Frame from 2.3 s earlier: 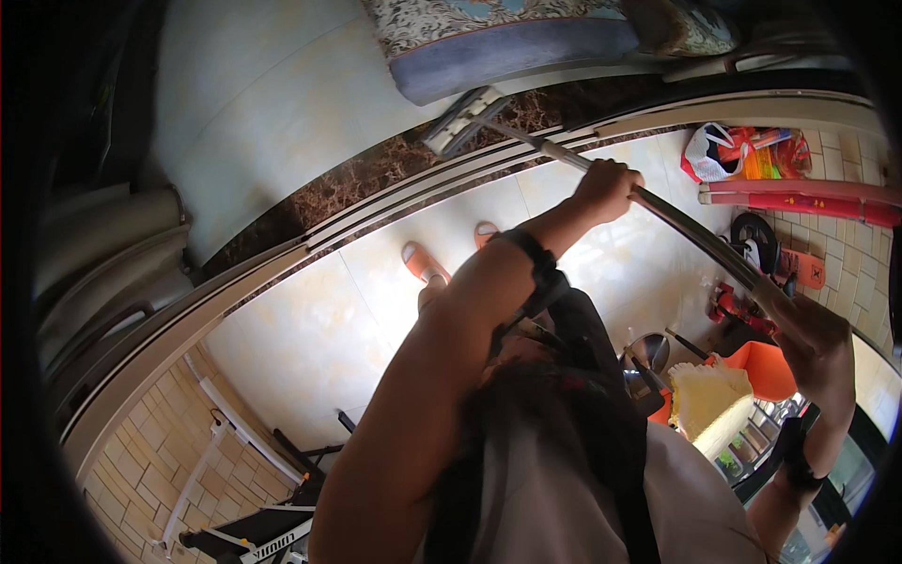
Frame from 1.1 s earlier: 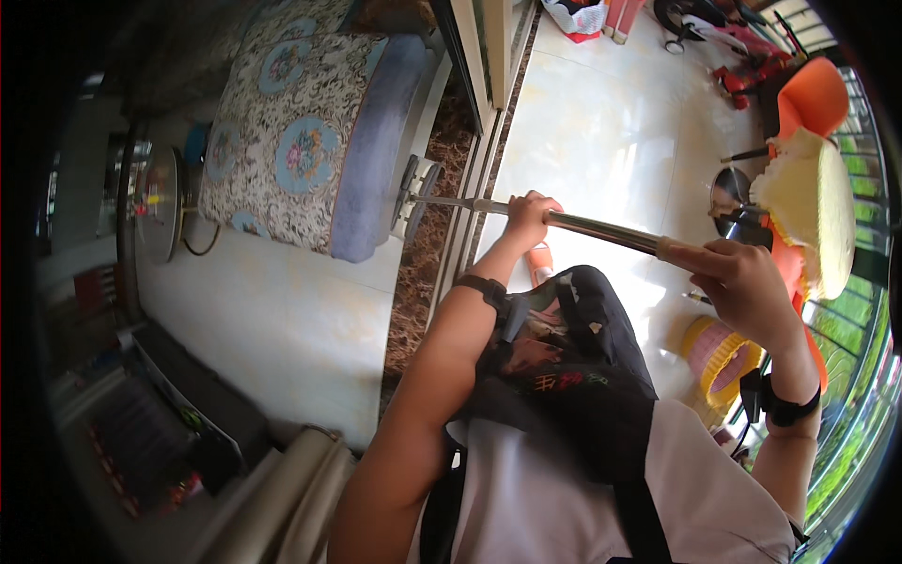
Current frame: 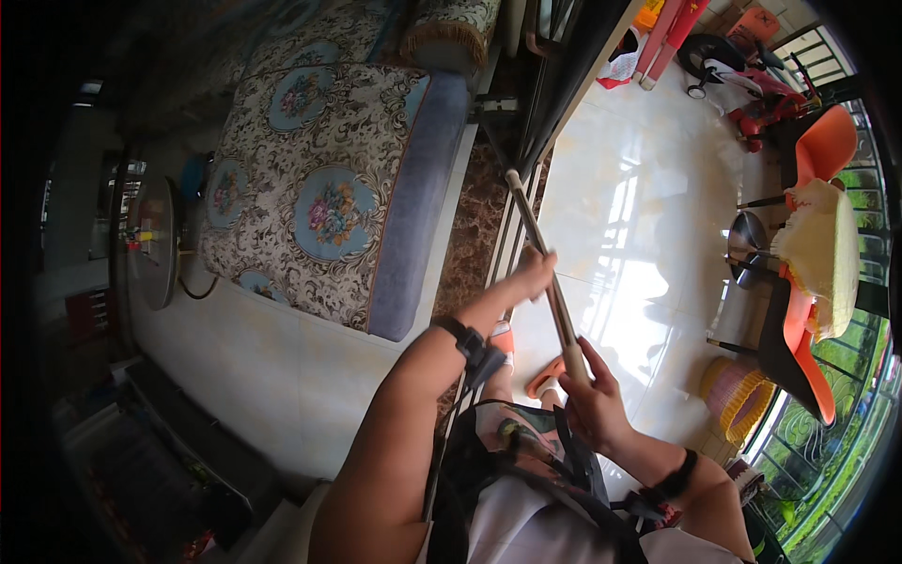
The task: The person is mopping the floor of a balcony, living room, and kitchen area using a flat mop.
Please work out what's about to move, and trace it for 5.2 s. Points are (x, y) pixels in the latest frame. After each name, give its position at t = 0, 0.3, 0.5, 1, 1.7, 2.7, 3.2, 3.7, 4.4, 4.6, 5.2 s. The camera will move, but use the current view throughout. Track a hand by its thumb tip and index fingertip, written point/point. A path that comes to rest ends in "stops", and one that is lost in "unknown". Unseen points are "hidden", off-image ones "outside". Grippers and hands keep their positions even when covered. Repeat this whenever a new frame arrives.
flat mop with metal handle: (516, 186) (485, 149) (476, 133) (499, 148) (572, 374) (500, 531) (477, 526) (432, 484) (401, 548) (401, 523) (330, 401)
left hand: (554, 249)/(541, 262) (497, 201)/(502, 213) (445, 208)/(476, 215) (450, 330)/(457, 326) (583, 358)/(567, 350) (538, 434)/(550, 433) (520, 423)/(524, 422) (462, 374)/(471, 373) (453, 506)/(445, 496) (460, 485)/(455, 474) (450, 489)/(445, 477)
right hand: (566, 381)/(581, 343) (483, 299)/(508, 268) (478, 243)/(499, 221) (533, 226)/(537, 216) (648, 472)/(642, 451) (645, 523)/(632, 499) (618, 513)/(598, 488) (566, 394)/(525, 385) (416, 496)/(405, 486) (399, 425)/(382, 423) (218, 217)/(211, 243)

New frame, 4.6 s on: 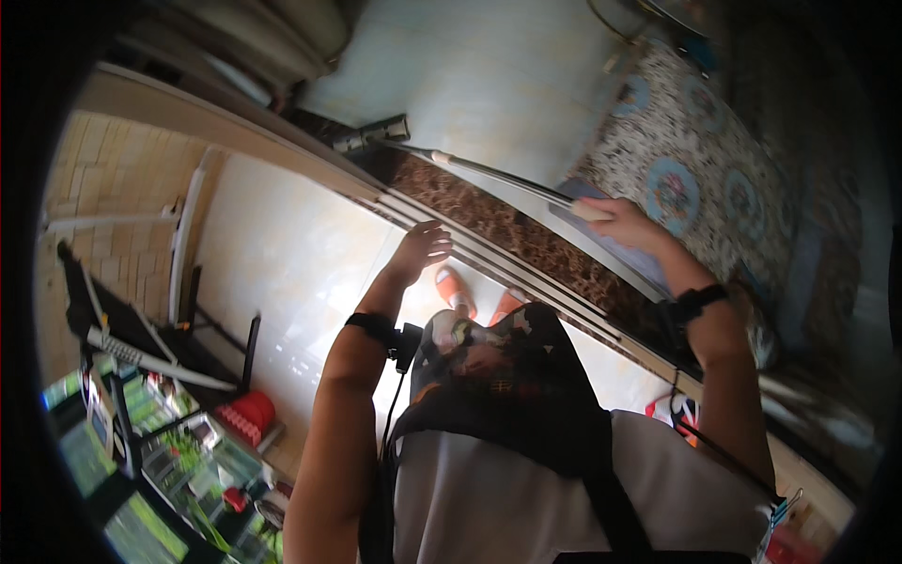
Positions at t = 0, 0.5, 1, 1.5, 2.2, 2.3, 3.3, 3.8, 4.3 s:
flat mop with metal handle: (445, 159) (615, 163) (622, 173) (515, 246) hidden hidden hidden hidden hidden
left hand: (433, 233)/(438, 227) (457, 229)/(457, 222) (427, 352)/(421, 344) (415, 434)/(412, 428) (308, 408)/(311, 403) (306, 408)/(310, 403) (182, 291)/(189, 289) (175, 275)/(183, 276) (185, 317)/(187, 325)
right hand: (591, 225)/(579, 199) (774, 209)/(763, 186) (732, 204)/(729, 180) (459, 334)/(438, 334) (295, 266)/(291, 267) (282, 267)/(280, 270) (218, 206)/(222, 206) (191, 212)/(194, 216) (204, 250)/(205, 254)

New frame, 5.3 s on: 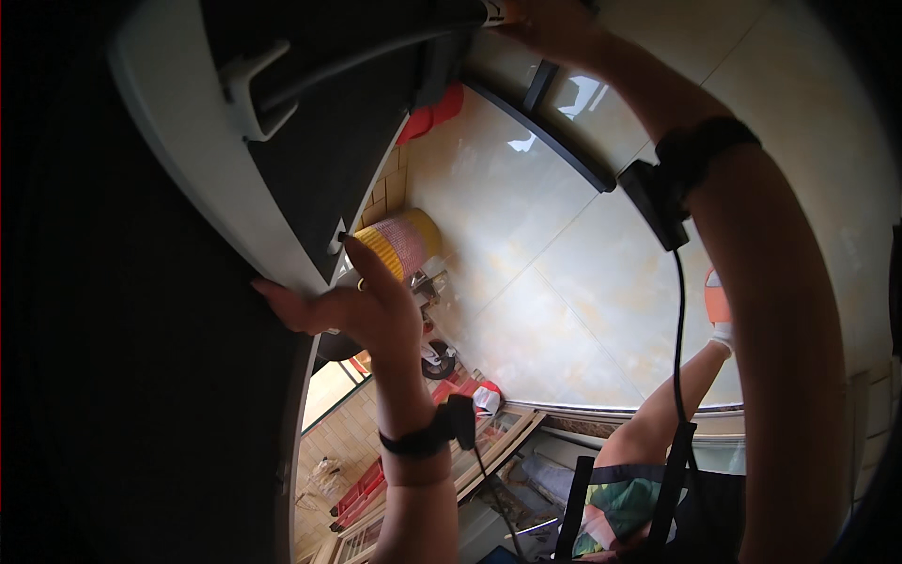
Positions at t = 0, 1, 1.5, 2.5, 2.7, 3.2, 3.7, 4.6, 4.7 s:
black folding treadmill: (240, 197) (254, 178) (105, 342) (137, 538) (148, 534) outside hidden hidden (805, 553)
left hand: (362, 239)/(263, 277) (361, 290)/(255, 301) (356, 274)/(282, 264) outside outside outside outside (429, 476)/(450, 450) (430, 447)/(446, 421)
right hand: (499, 26)/(502, 9) (515, 12)/outside unknown

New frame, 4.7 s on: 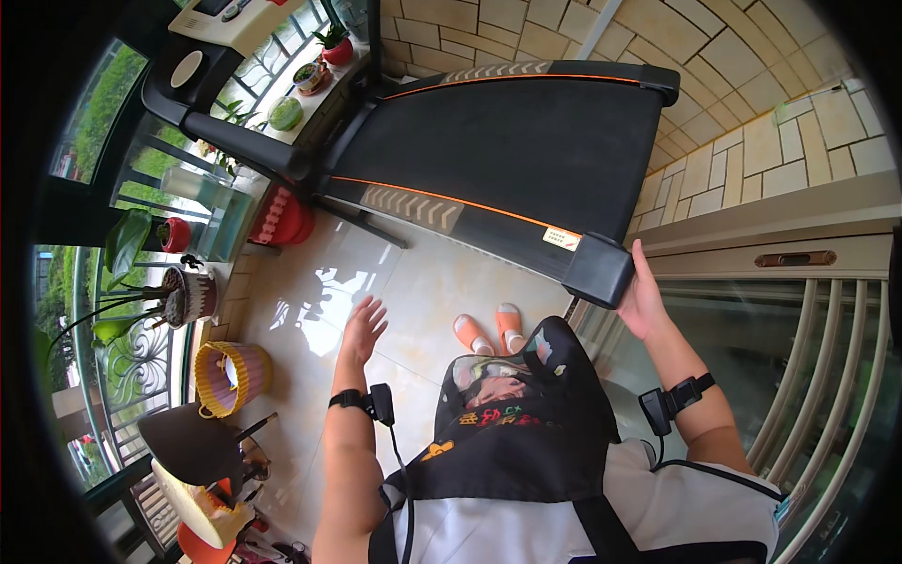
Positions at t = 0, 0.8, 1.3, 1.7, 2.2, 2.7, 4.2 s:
flat mop with metal handle: hidden hidden hidden outside outside outside (563, 543)
black folding treadmill: (493, 152) (407, 129) stops
left hand: (371, 307)/(373, 297) (353, 448)/(349, 440) (363, 493)/(362, 488) (434, 520)/(436, 515) (512, 499)/(518, 487) (546, 545)/(548, 537) (651, 512)/(648, 501)
right hand: (643, 244)/(604, 250) (550, 312)/(535, 290) (430, 345)/(424, 332) (343, 352)/(343, 349) (290, 480)/(295, 483) (377, 550)/(380, 548) outside

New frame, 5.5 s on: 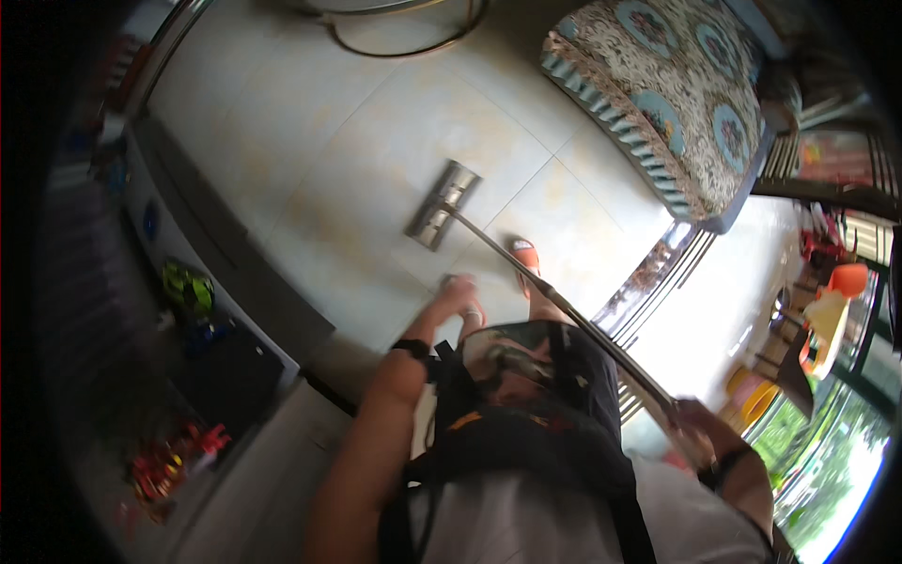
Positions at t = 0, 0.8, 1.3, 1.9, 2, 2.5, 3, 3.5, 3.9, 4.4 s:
flat mop with metal handle: (550, 292) (609, 216) (515, 217) (527, 275) (565, 296) (640, 330) (501, 237) (468, 314) (381, 245) (305, 178)
left hand: (483, 293)/(483, 289) (630, 256)/(620, 243) (545, 232)/(543, 235) (553, 300)/(551, 308) (586, 333)/(580, 338) (644, 362)/(628, 336) (541, 250)/(535, 253) (522, 314)/(535, 326) (433, 255)/(431, 254) (380, 198)/(374, 203)
right hand: (666, 412)/(667, 418) (650, 433)/(666, 399) (676, 393)/(660, 351) (637, 453)/(644, 421) (636, 484)/(648, 456) (633, 508)/(655, 487) (674, 393)/(665, 364) (666, 440)/(655, 404) (531, 384)/(537, 352) (400, 286)/(413, 257)

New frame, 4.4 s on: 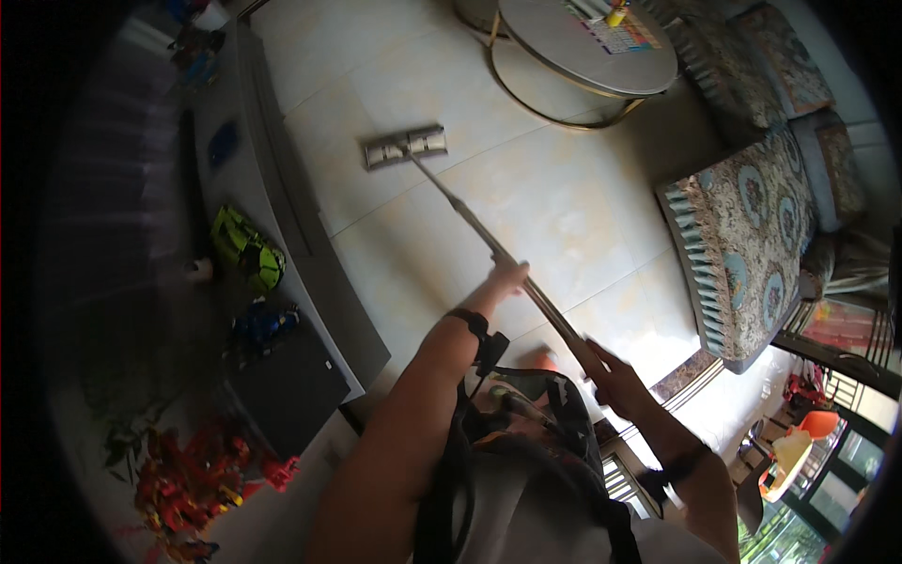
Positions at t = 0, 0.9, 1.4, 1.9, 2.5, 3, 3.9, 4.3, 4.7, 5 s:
flat mop with metal handle: (465, 213) (505, 92) (374, 50) (351, 30) (382, 6) outside outside outside outside outside
left hand: (537, 269)/(519, 267) (581, 125)/(585, 131) (429, 83)/(428, 93) (396, 66)/(393, 73) (423, 36)/(420, 39) outside (473, 9)/(472, 10) outside outside outside
right hand: (594, 370)/(595, 346) (701, 168)/(678, 138) (478, 30)/(467, 43) (386, 25)/(395, 48) (411, 3)/(433, 6) outside outside outside outside outside

